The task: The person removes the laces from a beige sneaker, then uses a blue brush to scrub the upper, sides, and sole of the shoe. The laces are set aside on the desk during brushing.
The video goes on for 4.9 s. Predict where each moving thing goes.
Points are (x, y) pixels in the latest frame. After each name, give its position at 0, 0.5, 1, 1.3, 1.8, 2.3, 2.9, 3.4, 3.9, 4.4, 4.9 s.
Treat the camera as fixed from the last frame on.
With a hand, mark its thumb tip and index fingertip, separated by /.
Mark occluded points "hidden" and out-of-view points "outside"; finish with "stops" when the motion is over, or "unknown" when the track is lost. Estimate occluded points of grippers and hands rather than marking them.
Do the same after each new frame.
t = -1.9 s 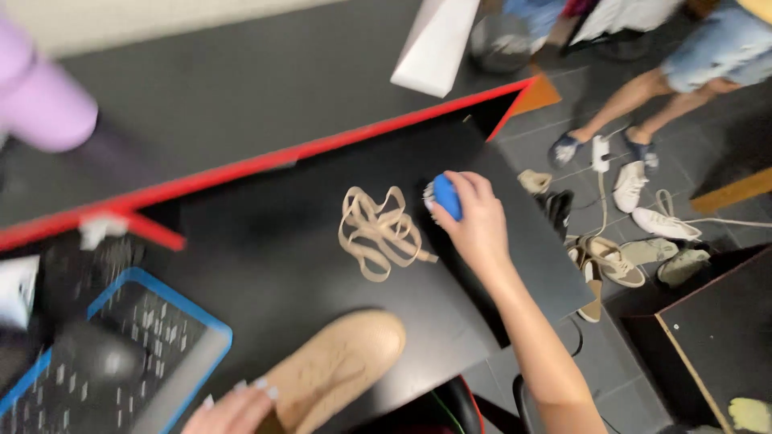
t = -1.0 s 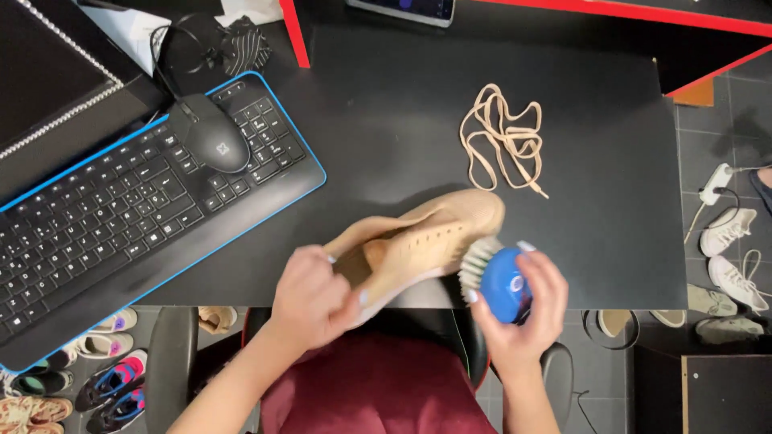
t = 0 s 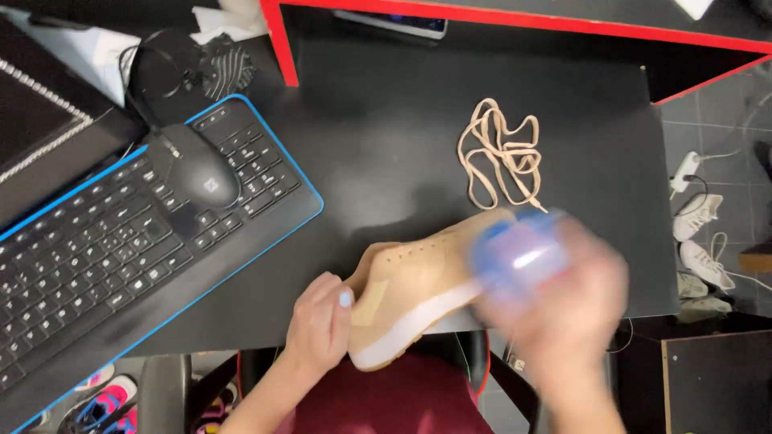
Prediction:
beige sneaker: (422, 280) (434, 277) (425, 284) (426, 286) (430, 278) (437, 264) (431, 267) (422, 254) (420, 242) (417, 243) (409, 251)
blue scrub brush: (516, 257) (405, 340) (534, 247) (509, 254) (577, 236) (415, 329) (521, 275) (418, 346) (418, 332) (421, 322) (513, 257)
left hand: (344, 295)/(343, 316) (349, 306)/(345, 326) (346, 314)/(345, 327) (353, 311)/(353, 320) (348, 307)/(346, 318) (363, 303)/(361, 312) (353, 288)/(353, 306) (383, 297)/(340, 312) (378, 277)/(339, 305) (372, 281)/(336, 308) (361, 288)/(333, 311)
right hand: (494, 266)/(508, 239) (390, 351)/(384, 338) (509, 257)/(529, 224) (466, 291)/(501, 264) (529, 260)/(563, 238) (423, 341)/(454, 312) (483, 290)/(503, 272) (402, 365)/(425, 345) (458, 320)/(460, 322) (408, 339)/(424, 333) (486, 269)/(520, 254)

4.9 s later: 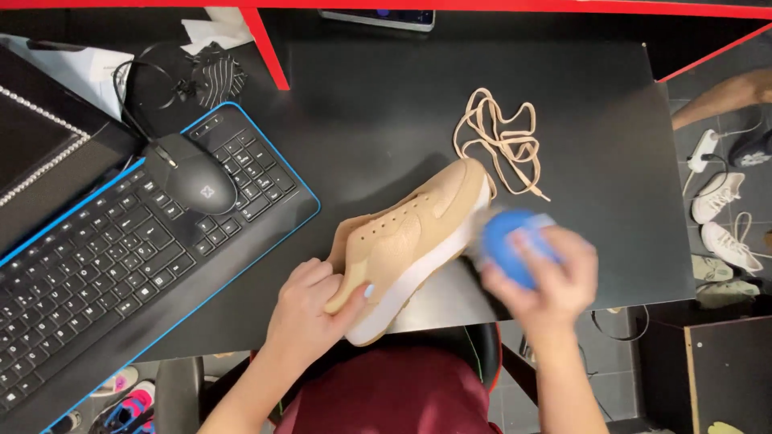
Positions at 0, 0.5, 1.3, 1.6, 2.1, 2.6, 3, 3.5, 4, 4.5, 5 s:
beige sneaker: (408, 245) (395, 260) (384, 275) (384, 275) (387, 281) (392, 266) (423, 251) (424, 247) (424, 249) (426, 262) (402, 271)
blue scrub brush: (513, 245) (469, 300) (512, 270) (504, 279) (505, 298) (516, 270) (375, 363) (446, 333) (414, 341) (429, 333) (568, 270)
left hand: (362, 284)/(335, 307) (351, 295)/(314, 311) (338, 314)/(297, 317) (335, 315)/(299, 317) (334, 315)/(301, 318) (344, 307)/(309, 315) (384, 301)/(346, 310) (385, 289)/(348, 304) (381, 291)/(346, 301) (389, 313)/(346, 309) (369, 328)/(326, 325)
right hand: (487, 258)/(520, 241) (462, 314)/(476, 293) (482, 297)/(514, 264) (479, 307)/(512, 269) (487, 311)/(512, 295) (482, 303)/(513, 282) (371, 373)/(363, 377) (434, 345)/(455, 338) (417, 339)/(423, 342) (429, 349)/(435, 344) (536, 276)/(566, 270)

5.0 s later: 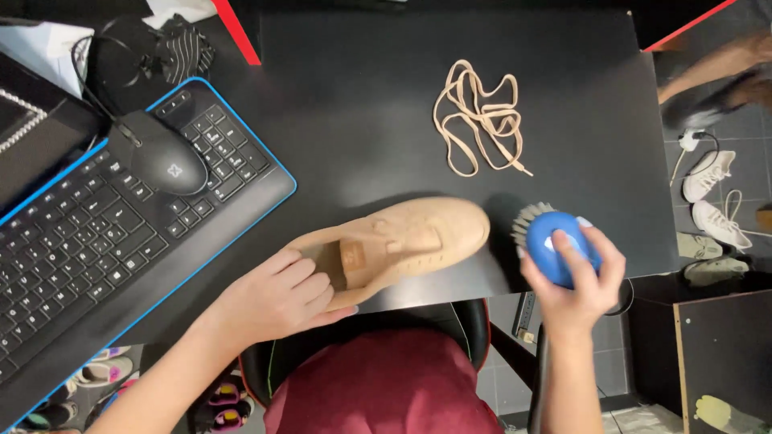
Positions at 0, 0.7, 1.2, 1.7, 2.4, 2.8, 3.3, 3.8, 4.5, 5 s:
beige sneaker: (386, 250) (378, 254) (377, 245) (386, 205) (389, 236) (389, 226) (383, 216) (386, 219) (387, 214) (393, 216)
blue scrub brush: (555, 245) (539, 233) (512, 268) (465, 264) (397, 302) (464, 271) (523, 200) (500, 220) (492, 219) (512, 222)
left hand: (352, 307)/(309, 305) (377, 287)/(350, 287) (351, 252)/(358, 246) (392, 289)/(344, 211) (349, 289)/(360, 243) (364, 292)/(348, 237) (349, 282)/(347, 216) (351, 281)/(350, 224) (353, 279)/(347, 231) (354, 284)/(347, 239)
right hand: (524, 253)/(552, 244) (504, 259)/(524, 230) (490, 292)/(503, 256) (449, 289)/(465, 251) (374, 327)/(389, 304) (442, 294)/(467, 269) (499, 204)/(524, 188) (465, 247)/(489, 219) (464, 236)/(482, 211) (482, 248)/(492, 225)

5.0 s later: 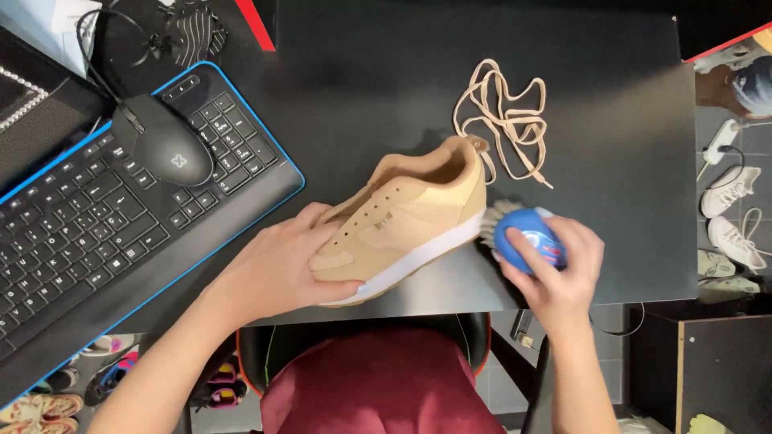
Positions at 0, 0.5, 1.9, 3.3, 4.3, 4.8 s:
beige sneaker: (401, 223) (399, 221) (398, 220) (406, 223) (390, 205) (394, 205)
blue scrub brush: (526, 240) (531, 245) (492, 258) (564, 221) (409, 296) (467, 255)
left hand: (355, 292)/(351, 243) (357, 288)/(345, 242) (354, 254)/(334, 253) (360, 255)/(351, 249) (356, 249)/(346, 250) (356, 246)/(342, 252)
right hand: (490, 262)/(504, 241) (499, 262)/(510, 248) (462, 272)/(484, 262) (528, 236)/(543, 218) (383, 311)/(406, 300) (437, 283)/(440, 262)

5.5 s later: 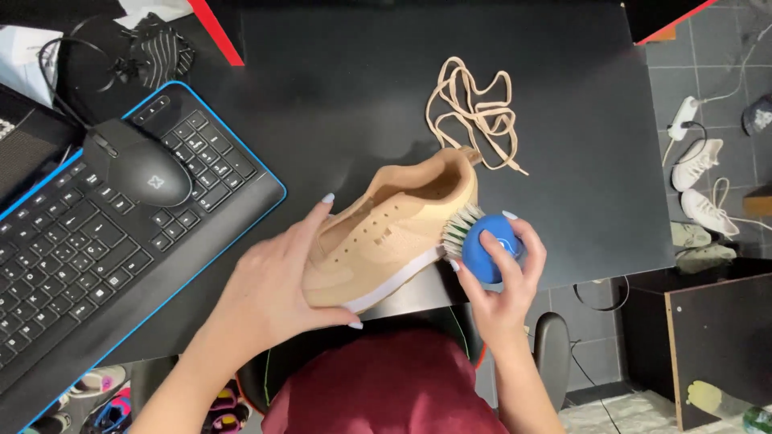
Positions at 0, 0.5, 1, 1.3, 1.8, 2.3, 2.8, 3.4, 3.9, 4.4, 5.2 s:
beige sneaker: (390, 235) (387, 234) (385, 236) (388, 238) (407, 225) (405, 232) (398, 231) (402, 224) (397, 217) (389, 215) (388, 209)
blue scrub brush: (486, 246) (433, 244) (437, 243) (468, 239) (383, 284) (403, 289) (525, 195) (442, 255) (482, 226) (526, 233) (484, 251)
left hand: (359, 317)/(333, 204) (355, 309)/(338, 220) (353, 314)/(337, 223) (353, 314)/(337, 220) (370, 313)/(348, 224) (362, 314)/(347, 223) (360, 309)/(346, 220) (377, 308)/(346, 215) (362, 297)/(344, 223) (390, 320)/(338, 245) (392, 257)/(424, 203)
right hand: (462, 257)/(484, 237) (417, 243)/(432, 241) (421, 250)/(444, 262) (453, 241)/(475, 231) (375, 288)/(412, 273) (381, 289)/(400, 297) (510, 211)/(524, 180) (416, 271)/(431, 253) (449, 239)/(476, 252) (502, 237)/(520, 220) (474, 288)/(467, 257)

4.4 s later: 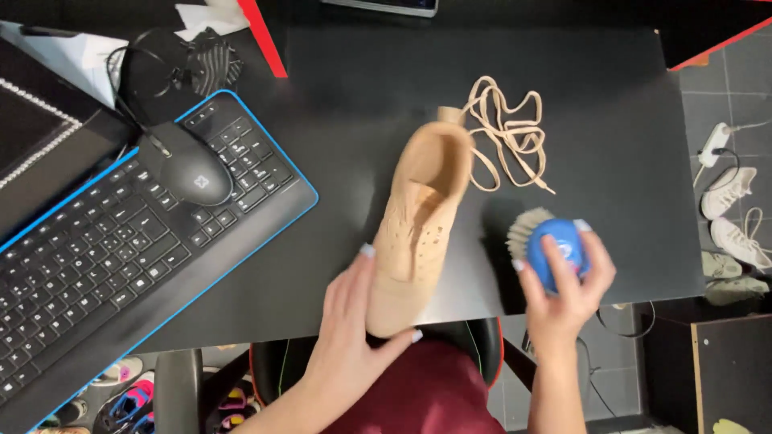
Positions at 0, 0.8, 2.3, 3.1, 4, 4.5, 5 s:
beige sneaker: (416, 227) (415, 221) (419, 230) (431, 236) (420, 247) (417, 252) (449, 246)
blue scrub brush: (552, 252) (511, 268) (601, 255) (457, 280) (589, 234) (551, 258) (554, 253)
left hand: (411, 330)/(366, 253) (415, 268)/(452, 217) (419, 259)/(443, 230) (373, 245)/(364, 252) (365, 272)/(355, 276) (359, 275)/(348, 281) (441, 331)/(420, 304)
right hand: (526, 255)/(546, 239) (499, 304)/(493, 272) (569, 267)/(592, 241) (444, 277)/(475, 286) (552, 250)/(563, 233) (535, 271)/(564, 245) (529, 263)/(555, 238)

